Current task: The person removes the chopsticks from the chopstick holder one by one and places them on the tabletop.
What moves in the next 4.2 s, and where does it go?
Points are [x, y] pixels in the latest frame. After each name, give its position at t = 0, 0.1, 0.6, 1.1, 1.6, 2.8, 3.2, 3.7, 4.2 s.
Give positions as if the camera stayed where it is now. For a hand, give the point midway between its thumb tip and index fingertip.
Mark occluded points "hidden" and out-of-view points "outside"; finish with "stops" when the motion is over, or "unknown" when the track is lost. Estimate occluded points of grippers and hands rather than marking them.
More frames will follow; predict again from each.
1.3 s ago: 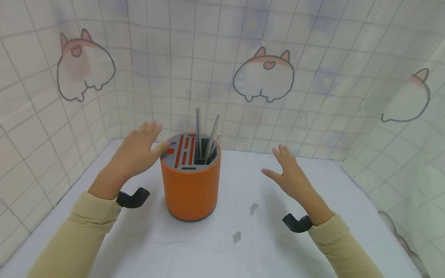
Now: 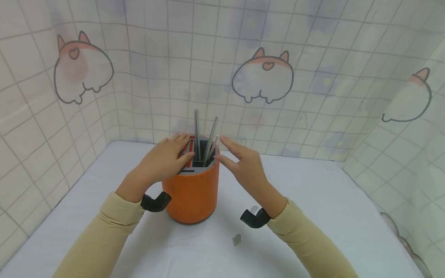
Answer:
pink chopstick: [213, 151] [213, 152] [213, 143] [248, 118] [243, 177] [232, 214] stops
right hand: [218, 147] [215, 148] [215, 135] [260, 101] [249, 137] [233, 183] [233, 169] [222, 143] [218, 139]

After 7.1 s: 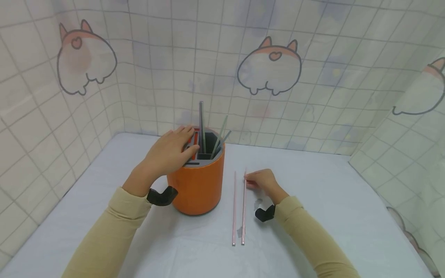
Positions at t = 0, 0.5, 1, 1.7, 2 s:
blue chopstick: [222, 143] [222, 143] [221, 144] [229, 132] [244, 121]
right hand: [245, 176] [244, 151] [227, 141] [233, 122] [257, 103]

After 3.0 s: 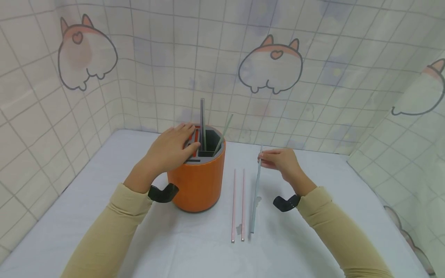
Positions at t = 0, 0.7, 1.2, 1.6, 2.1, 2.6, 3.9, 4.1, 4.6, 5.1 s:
blue chopstick: [257, 190] [253, 204] stops
green chopstick: [224, 134] [224, 134] [224, 134] [224, 134] [223, 135] [233, 121] [267, 194] [265, 202] [264, 207] [266, 210]
right hand: [259, 153] [254, 172] [255, 164] [240, 143] [223, 130] [236, 108] [265, 162] [262, 171] [259, 177] [261, 165]

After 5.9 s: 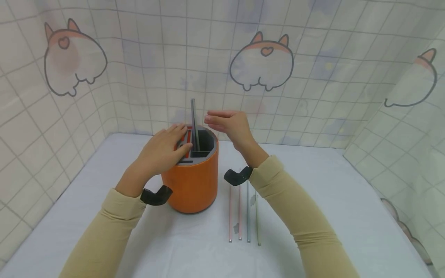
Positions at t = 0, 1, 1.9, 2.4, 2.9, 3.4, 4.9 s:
green chopstick: [195, 128] [192, 128] [227, 104] [267, 139] [268, 201] [266, 203] [265, 209]
right hand: [207, 117] [193, 126] [232, 94] [271, 118] [266, 171] [263, 176] [199, 119]

